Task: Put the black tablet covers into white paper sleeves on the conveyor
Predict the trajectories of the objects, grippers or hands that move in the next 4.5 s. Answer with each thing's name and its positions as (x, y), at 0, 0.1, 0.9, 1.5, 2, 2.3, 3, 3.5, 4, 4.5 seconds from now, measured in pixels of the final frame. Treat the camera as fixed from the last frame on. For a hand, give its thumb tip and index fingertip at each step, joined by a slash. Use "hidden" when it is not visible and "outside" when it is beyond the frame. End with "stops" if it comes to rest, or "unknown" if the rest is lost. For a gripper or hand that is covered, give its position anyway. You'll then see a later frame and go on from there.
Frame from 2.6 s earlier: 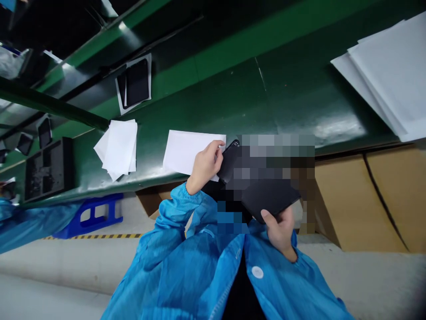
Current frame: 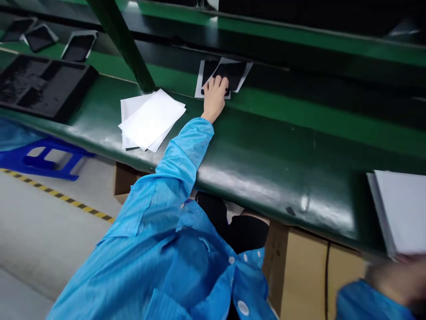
black tablet cover: (228, 76) (231, 81) (270, 168) (279, 171) (300, 172) (303, 173) (300, 175) (302, 175) (304, 177) (305, 178)
white paper sleeve: (233, 76) (234, 81) (247, 126) (247, 126) (226, 134) (213, 152) (217, 143) stops
left hand: (222, 93)/(228, 89) (228, 98)/(235, 95) (245, 171)/(241, 162) (249, 165)/(235, 162) (248, 177)/(250, 175) (240, 174)/(247, 175) (236, 170)/(238, 173) stops

